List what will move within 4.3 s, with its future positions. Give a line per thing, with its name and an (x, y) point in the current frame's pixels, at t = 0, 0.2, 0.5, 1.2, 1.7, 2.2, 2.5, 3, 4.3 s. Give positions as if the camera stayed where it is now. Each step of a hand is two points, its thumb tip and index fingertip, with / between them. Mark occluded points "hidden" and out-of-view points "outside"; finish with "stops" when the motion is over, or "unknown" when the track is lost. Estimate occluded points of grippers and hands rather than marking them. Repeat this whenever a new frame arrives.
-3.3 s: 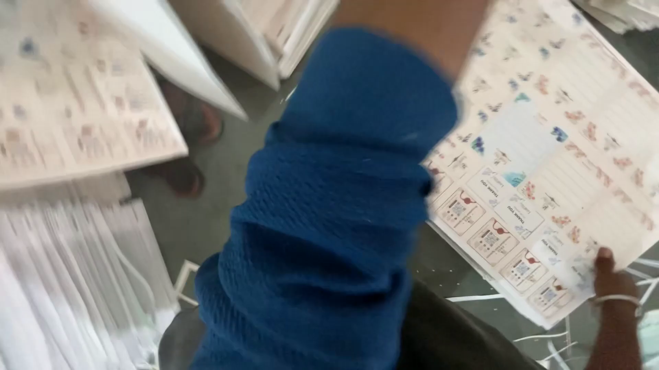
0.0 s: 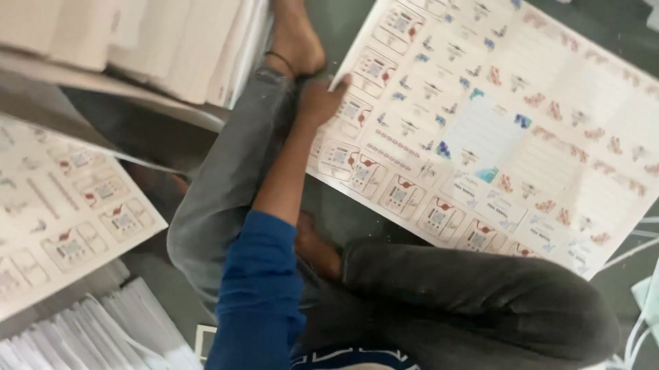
stack of large printed die-cut sheets: (510, 144) (511, 146) (527, 159) (509, 163) (514, 157) (493, 159) stops
left hand: (353, 78)/(335, 89) (344, 79)/(330, 95) (345, 118)/(333, 132) outside outside (343, 187)/(336, 164) (327, 202)/(326, 180) (332, 204)/(325, 172) (372, 85)/(369, 71)

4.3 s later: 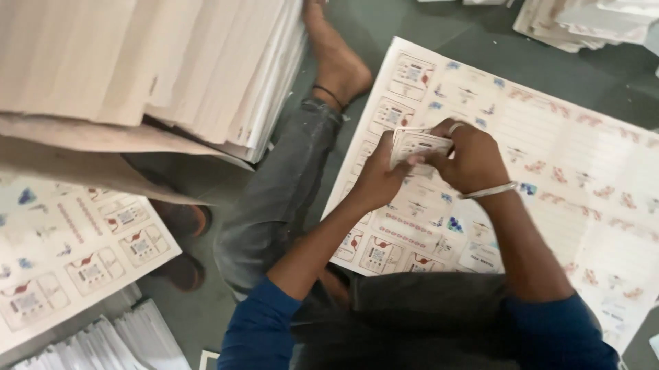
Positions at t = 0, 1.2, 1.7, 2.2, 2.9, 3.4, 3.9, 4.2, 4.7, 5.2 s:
stack of large printed die-cut sheets: (513, 223) (513, 223) (510, 213) (512, 205) (512, 204) (506, 195) (507, 201) stops
small bundle of QR code cards: (420, 147) hidden outside stops
right hand: (417, 162)/(435, 143) (468, 161)/(487, 144) (422, 82)/(428, 62) (407, 77)/(414, 57) (409, 56)/(411, 41) (407, 52)/(409, 41) (414, 47)/(419, 44) (415, 42)/(417, 47) (415, 41)/(420, 52) (416, 41)/(418, 56)

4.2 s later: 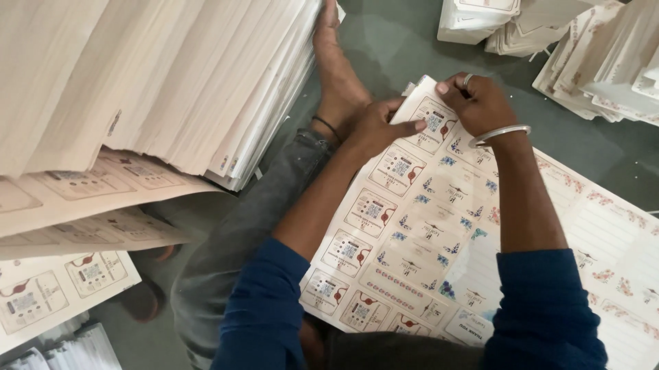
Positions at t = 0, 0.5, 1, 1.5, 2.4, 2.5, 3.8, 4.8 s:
small bundle of QR code cards: (430, 125) (430, 125) (430, 125) (424, 127) (442, 109) (468, 78) (416, 229) (416, 229)
left hand: (424, 127)/(422, 114) (420, 130)/(426, 116) (414, 114)/(427, 112) (419, 84)/(417, 109) (414, 89)/(410, 110) (414, 91)/(410, 106) (423, 133)/(433, 111) (416, 140)/(433, 119)
right hand: (439, 90)/(439, 94) (439, 90)/(441, 100) (440, 90)/(438, 104) (416, 141)/(429, 93) (422, 128)/(441, 105) (427, 128)/(443, 104) (459, 86)/(463, 111) (450, 95)/(458, 107)

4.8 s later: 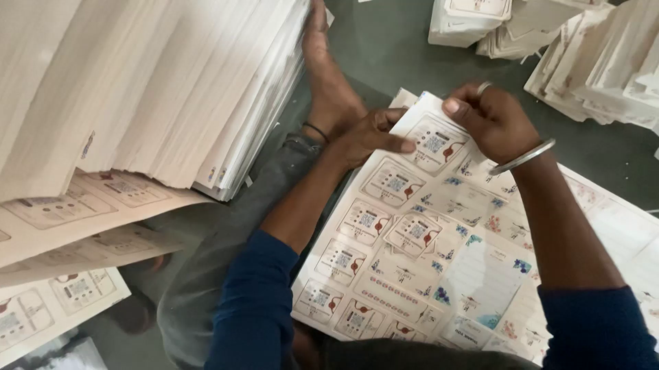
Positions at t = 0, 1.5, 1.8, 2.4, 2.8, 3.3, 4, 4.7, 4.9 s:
stack of large printed die-cut sheets: (507, 290) (505, 315) (502, 309) (510, 293) (510, 302) (504, 294) (494, 287) (494, 293) (493, 297)
small bundle of QR code cards: (433, 145) (470, 151) (415, 239) (417, 245) stops
small bundle of QR code cards: hidden hidden (435, 147) (435, 147) (435, 147) (431, 144) (403, 147) (412, 142) (403, 152)
left hand: (413, 149)/(431, 126) (406, 104)/(408, 112) (413, 124)/(407, 114) (427, 138)/(426, 126) (422, 159)/(435, 140) (414, 124)/(428, 129) (404, 101)/(416, 123) (395, 109)/(405, 126) (397, 114)/(402, 128)
right hand: (448, 103)/(456, 114) (484, 142)/(485, 147) (411, 228)/(419, 205) (455, 110)/(454, 110) (451, 110)/(449, 124) (414, 152)/(444, 125) (397, 159)/(421, 129) (398, 159)/(418, 139) (395, 164)/(413, 142)

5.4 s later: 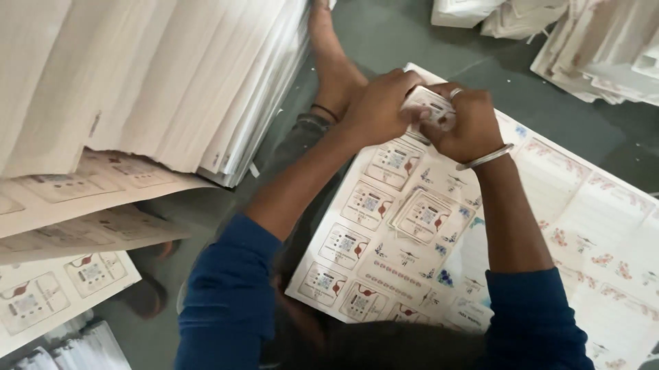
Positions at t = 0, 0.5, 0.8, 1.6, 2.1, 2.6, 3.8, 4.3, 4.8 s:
stack of large printed die-cut sheets: (507, 261) (508, 266) (507, 276) (518, 285) stops
small bundle of QR code cards: (421, 218) (421, 218) (421, 218) (431, 223) (427, 240) (435, 252) (452, 256) outside hidden
small bundle of QR code cards: (429, 107) (446, 115) (436, 54) hidden hidden hidden hidden hidden hidden
left hand: (431, 114)/(427, 85) (433, 121)/(438, 99) (428, 74)/(428, 54) (417, 223)/(404, 194) (416, 237)/(407, 207) (423, 251)/(432, 231) (434, 251)/(435, 220) outside outside
right hand: (421, 114)/(430, 93) (475, 94)/(455, 85) (479, 93)/(457, 89) (425, 233)/(451, 201) (420, 251)/(451, 218) (416, 264)/(458, 214) (463, 257)/(466, 233) (507, 234)/(541, 204) (488, 230)/(508, 206)

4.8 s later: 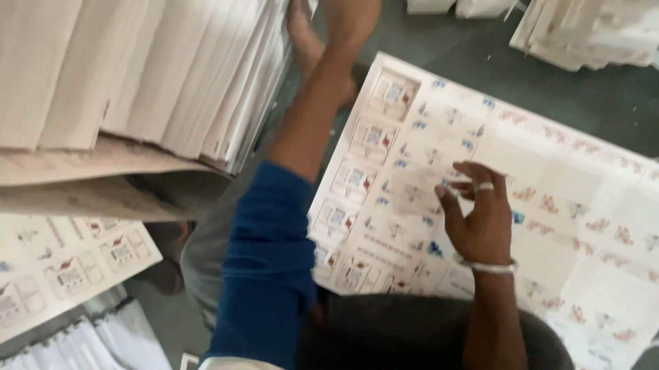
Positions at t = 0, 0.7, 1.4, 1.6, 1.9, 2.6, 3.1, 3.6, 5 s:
stack of large printed die-cut sheets: (505, 251) (505, 245) (502, 237) (501, 238) (504, 238) (500, 238) (506, 236) (491, 236) (506, 241)
small bundle of QR code cards: hidden (368, 143) (368, 143) (368, 143) (368, 143) (364, 144) (365, 137) (375, 135) (408, 200)
left hand: outside (351, 159)/(342, 137) (365, 126)/(368, 121) (363, 135)/(367, 125) (362, 142)/(366, 130) (354, 120)/(365, 124) (355, 122)/(366, 124) (344, 125)/(329, 108) (338, 170)/(333, 161)
right hand: (437, 190)/(454, 166) (374, 142)/(383, 112) (374, 119)/(381, 112) (380, 109)/(384, 116) (381, 112)/(383, 117) (362, 160)/(361, 114) (364, 145)/(368, 124) (373, 150)/(382, 117) (392, 208)/(416, 178)

